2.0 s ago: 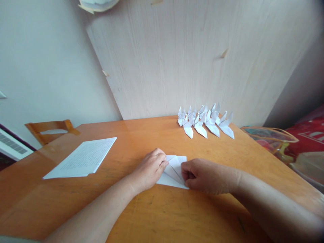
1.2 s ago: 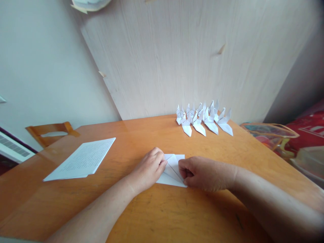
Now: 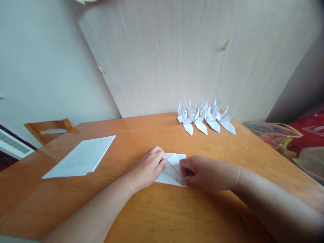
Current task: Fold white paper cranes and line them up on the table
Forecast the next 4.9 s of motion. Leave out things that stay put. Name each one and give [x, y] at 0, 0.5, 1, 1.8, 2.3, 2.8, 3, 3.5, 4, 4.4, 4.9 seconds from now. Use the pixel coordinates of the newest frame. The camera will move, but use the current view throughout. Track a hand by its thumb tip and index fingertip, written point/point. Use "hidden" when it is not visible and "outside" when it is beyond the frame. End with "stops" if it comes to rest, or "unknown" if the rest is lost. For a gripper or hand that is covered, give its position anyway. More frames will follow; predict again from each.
left hand: [167, 159]/[165, 165] [167, 159]/[164, 165] [167, 160]/[165, 164] [164, 163]/[165, 165] [165, 164]/[173, 161] [165, 164]/[173, 162] [165, 164]/[173, 162] [166, 163]/[173, 162] [167, 164]/[173, 162] [171, 169]/[173, 163] [172, 169]/[173, 163]
right hand: [189, 183]/[191, 182] [190, 183]/[189, 179] [190, 183]/[176, 175] [190, 183]/[173, 177] [189, 182]/[175, 184] [189, 182]/[173, 181] [188, 178]/[175, 171] [182, 172]/[187, 173] [185, 176]/[186, 174] stops

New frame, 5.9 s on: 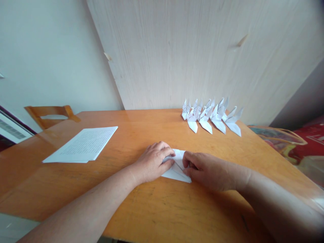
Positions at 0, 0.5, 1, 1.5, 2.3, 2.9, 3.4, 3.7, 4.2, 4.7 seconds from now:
right hand: [189, 170]/[192, 173] [186, 170]/[192, 174] [189, 175]/[191, 175] [187, 173]/[192, 176] [189, 174]/[190, 174] [192, 174]/[189, 173] [192, 173]/[188, 177] [183, 195]/[172, 168] [186, 215]/[178, 172] [188, 215]/[179, 172]

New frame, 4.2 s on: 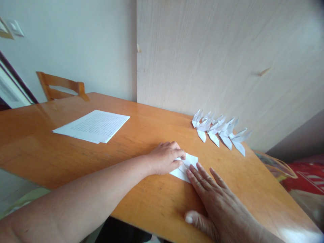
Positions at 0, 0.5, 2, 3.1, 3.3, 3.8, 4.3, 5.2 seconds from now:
left hand: [182, 162]/[185, 160] [182, 162]/[185, 160] [182, 163]/[185, 160] [184, 171]/[184, 160] [183, 169]/[184, 159] [172, 161]/[181, 156] [171, 158]/[180, 161] [169, 159]/[179, 162]
right hand: [191, 214]/[188, 173] [192, 214]/[191, 173] [189, 204]/[187, 174] [188, 204]/[185, 173] [187, 204]/[185, 173] [187, 204]/[185, 174] [188, 204]/[185, 173] [192, 174]/[187, 177]

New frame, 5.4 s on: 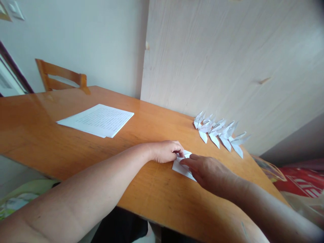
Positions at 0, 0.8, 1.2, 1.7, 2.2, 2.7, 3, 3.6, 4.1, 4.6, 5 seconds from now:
left hand: [174, 157]/[184, 161] [177, 159]/[185, 161] [174, 158]/[184, 161] [174, 158]/[184, 160] [178, 159]/[185, 161] [178, 159]/[184, 160] [177, 158]/[184, 160] [176, 158]/[184, 159] [175, 152]/[180, 156] [179, 158]/[179, 161] [179, 163]/[180, 161]
right hand: [194, 170]/[184, 169] [194, 169]/[184, 170] [202, 175]/[189, 178] [210, 182]/[195, 182] [214, 187]/[200, 187] [216, 191]/[202, 189] [217, 192]/[203, 190] [214, 176]/[201, 168] [201, 176]/[192, 171] [194, 160]/[188, 162] [192, 161]/[187, 162]

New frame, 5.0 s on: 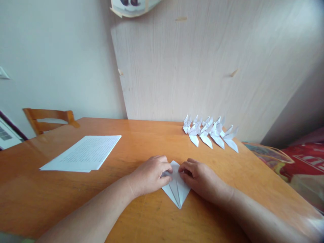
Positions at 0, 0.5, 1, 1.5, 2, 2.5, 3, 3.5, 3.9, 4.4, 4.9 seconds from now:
partly folded white paper: [177, 183] [178, 183] [177, 184] [174, 183] [175, 184] [176, 184] [175, 184] [177, 184] [179, 183] [177, 183] [176, 173]
left hand: [170, 179]/[172, 176] [172, 182]/[173, 174] [172, 184]/[171, 175] [168, 170]/[166, 168] [168, 172]/[170, 175] [166, 173]/[170, 174] [166, 173]/[170, 175] [172, 179]/[170, 175] [173, 183]/[171, 169] [174, 181]/[174, 162] [173, 168]/[174, 157]
right hand: [184, 173]/[180, 176] [190, 168]/[187, 171] [178, 184]/[174, 184] [178, 186]/[173, 183] [177, 187]/[175, 189] [184, 199]/[184, 208] [190, 210]/[188, 221] [190, 186]/[186, 192] [188, 170]/[188, 173] [185, 170]/[189, 173] [185, 163]/[186, 169]

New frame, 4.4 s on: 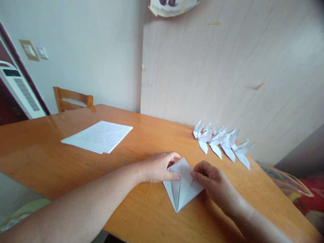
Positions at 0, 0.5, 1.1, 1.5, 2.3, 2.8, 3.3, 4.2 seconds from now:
partly folded white paper: [182, 184] [184, 173] [191, 163] [183, 148] [184, 184] [181, 179] [178, 185] [184, 167]
left hand: [180, 180]/[182, 162] [182, 167]/[184, 157] [187, 184]/[189, 159] [175, 152]/[178, 151] [180, 175]/[183, 165] [179, 167]/[179, 157] [179, 167]/[180, 153] [170, 169]/[177, 173]
right hand: [192, 172]/[196, 177] [194, 166]/[194, 171] [201, 162]/[202, 166] [214, 155]/[207, 160] [193, 171]/[195, 174] [196, 165]/[195, 161] [191, 172]/[189, 165] [199, 176]/[190, 169]

